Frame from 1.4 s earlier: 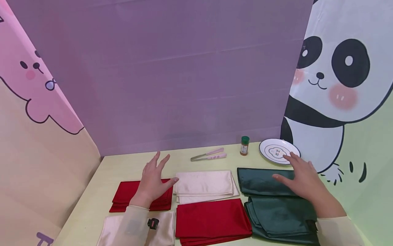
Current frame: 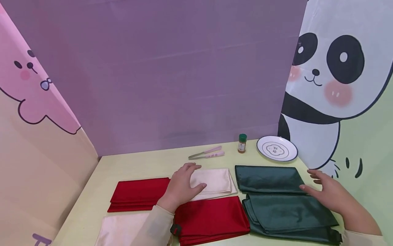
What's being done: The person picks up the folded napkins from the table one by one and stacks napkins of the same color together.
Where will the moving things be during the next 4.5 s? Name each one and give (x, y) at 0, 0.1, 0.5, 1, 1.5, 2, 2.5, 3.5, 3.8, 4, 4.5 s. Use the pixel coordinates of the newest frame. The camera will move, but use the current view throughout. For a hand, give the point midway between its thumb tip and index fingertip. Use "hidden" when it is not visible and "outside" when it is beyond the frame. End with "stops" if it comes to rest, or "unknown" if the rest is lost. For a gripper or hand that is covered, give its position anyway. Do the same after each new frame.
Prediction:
left hand: (210, 173) (213, 175) (226, 181) (238, 189) (247, 194) (254, 196) (259, 198) (260, 202) (259, 201) (259, 200) (260, 197)
right hand: (307, 176) (308, 178) (313, 184) (313, 189) (312, 193) (313, 197) (314, 198) (315, 203) (315, 200) (314, 199) (312, 194)

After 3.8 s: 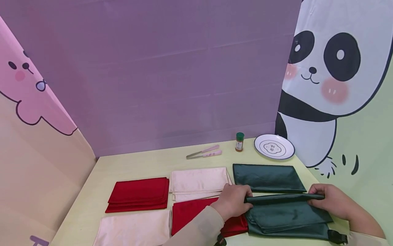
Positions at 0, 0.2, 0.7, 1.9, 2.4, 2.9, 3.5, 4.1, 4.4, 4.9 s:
dark green folded napkin: (287, 214) (287, 212) (287, 210) (280, 193) (275, 182) (271, 176) stops
left hand: (257, 199) (257, 198) (257, 195) (252, 178) (247, 168) (245, 165) (245, 165) (247, 166) (246, 166) (243, 165)
right hand: (312, 198) (311, 196) (309, 191) (306, 174) (300, 164) (297, 159) (294, 164) (298, 164) stops

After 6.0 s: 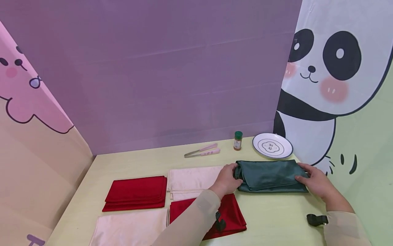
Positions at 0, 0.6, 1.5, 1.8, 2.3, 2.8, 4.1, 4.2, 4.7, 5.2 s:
left hand: (246, 170) (245, 170) (240, 167) (236, 167) (222, 172) (202, 177) (185, 196) (185, 197) (185, 202) (186, 204)
right hand: (300, 168) (301, 169) (296, 165) (287, 161) (269, 160) (255, 164) (233, 189) (233, 190) (234, 196) (235, 198)

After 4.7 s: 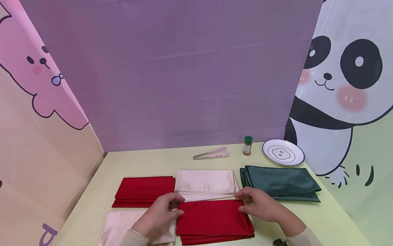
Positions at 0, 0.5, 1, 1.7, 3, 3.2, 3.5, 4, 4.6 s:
red folded napkin: (214, 221) (215, 222) (215, 223) (215, 225) (213, 211) (213, 210) (213, 208) stops
left hand: (192, 203) (194, 205) (194, 207) (194, 206) (192, 193) (191, 191) (189, 189) (193, 196) (196, 202)
right hand: (242, 201) (243, 203) (244, 206) (249, 212) (245, 196) (245, 192) (249, 188) (247, 190) (244, 191)

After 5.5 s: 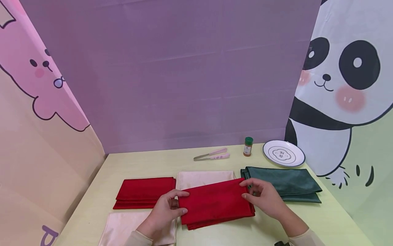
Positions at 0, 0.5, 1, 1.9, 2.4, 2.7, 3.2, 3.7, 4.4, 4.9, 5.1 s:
red folded napkin: (216, 204) (213, 199) (208, 195) (192, 192) (185, 187) (179, 184) (173, 180) (168, 177) (160, 176) (154, 177) (152, 178)
left hand: (196, 199) (194, 193) (189, 188) (174, 185) (168, 182) (163, 178) (157, 172) (153, 168) (145, 166) (141, 167) (139, 168)
right hand: (247, 187) (245, 185) (242, 183) (226, 180) (219, 175) (214, 172) (208, 170) (203, 168) (195, 169) (190, 170) (188, 171)

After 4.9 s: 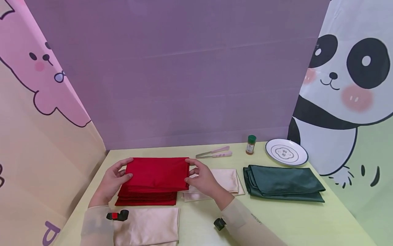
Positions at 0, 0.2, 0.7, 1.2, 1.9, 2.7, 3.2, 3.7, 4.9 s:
red folded napkin: (157, 175) (154, 176) (150, 179) (147, 182) (147, 185) stops
left hand: (143, 165) (141, 165) (138, 168) (135, 170) (136, 173) (135, 177) stops
right hand: (193, 168) (190, 169) (185, 172) (182, 175) (181, 177) (180, 180) stops

